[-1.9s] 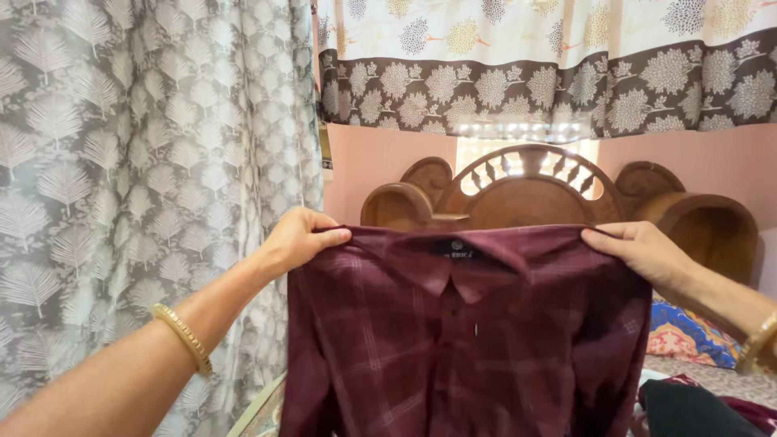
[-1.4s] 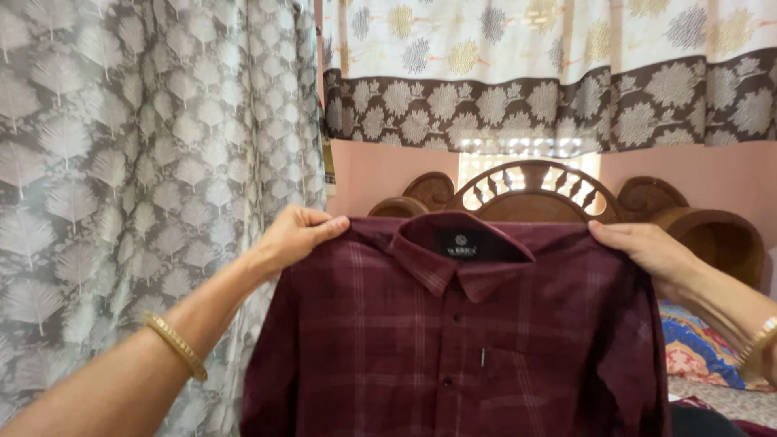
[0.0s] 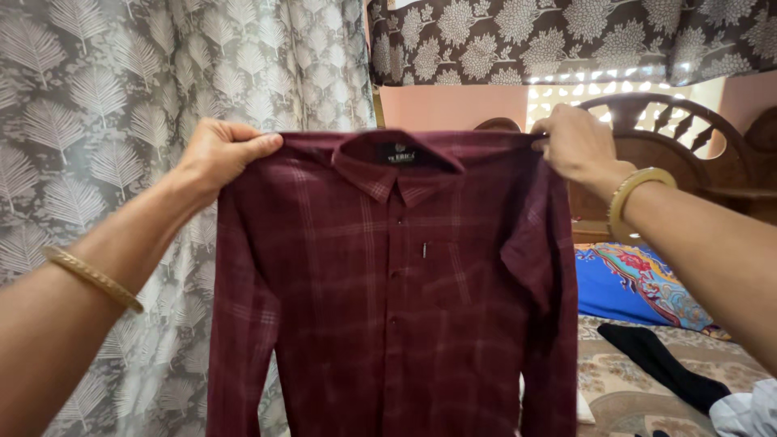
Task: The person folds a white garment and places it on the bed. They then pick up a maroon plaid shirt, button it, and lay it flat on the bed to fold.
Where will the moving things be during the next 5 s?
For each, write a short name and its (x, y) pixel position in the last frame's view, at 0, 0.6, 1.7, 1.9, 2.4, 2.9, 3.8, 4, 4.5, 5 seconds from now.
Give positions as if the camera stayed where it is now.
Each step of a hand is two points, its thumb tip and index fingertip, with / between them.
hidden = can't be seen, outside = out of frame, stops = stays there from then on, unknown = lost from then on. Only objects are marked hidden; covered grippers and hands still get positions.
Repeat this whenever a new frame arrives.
maroon plaid shirt: (395, 328) (357, 320) outside outside outside outside outside stops
left hand: (279, 142)/(279, 147) (252, 130)/(248, 128) unknown
right hand: (536, 147)/(535, 138) (507, 161)/(499, 159) (670, 423)/(649, 414) (658, 436)/(643, 409) outside outside outside outside outside outside

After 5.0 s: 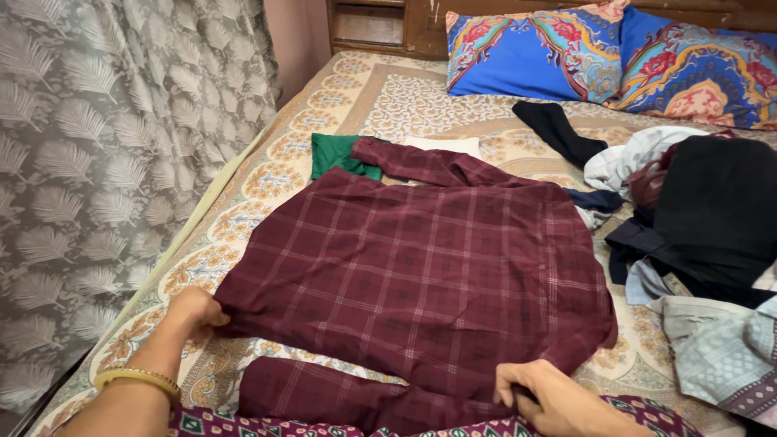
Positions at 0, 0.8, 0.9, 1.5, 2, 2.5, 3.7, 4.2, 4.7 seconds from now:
maroon plaid shirt: (425, 279) (427, 260) (430, 259) (436, 255) (427, 258) (431, 267) (422, 262) (424, 247) (424, 250)
left hand: (225, 321)/(211, 323) (236, 274)/(244, 260) (239, 271)/(243, 257) (250, 273)/(256, 262) (223, 297)/(223, 290) (222, 333)/(224, 326) (226, 309)/(242, 296) (258, 253)/(255, 256) (276, 245)/(264, 252)
right hand: (525, 402)/(515, 395) (538, 307)/(535, 301) (531, 294)/(529, 292) (527, 305)/(525, 298) (558, 336)/(553, 334) (568, 356)/(551, 339) (577, 356)/(574, 341) (576, 293)/(576, 288) (581, 280)/(587, 276)

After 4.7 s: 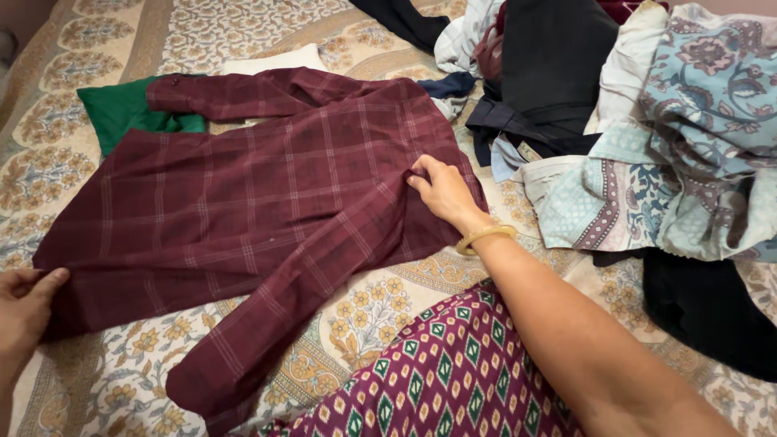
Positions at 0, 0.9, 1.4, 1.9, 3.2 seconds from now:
maroon plaid shirt: (257, 204) (274, 203) (279, 198) (274, 203) (273, 200)
left hand: (65, 266)/(53, 282) (197, 290)/(192, 297) (145, 180)/(114, 176) (160, 225)/(158, 239) (179, 221)/(176, 201)
right hand: (410, 179)/(415, 173) (386, 191)/(386, 189) (391, 209)/(386, 193) (396, 196)/(405, 185) (394, 200)/(403, 186)

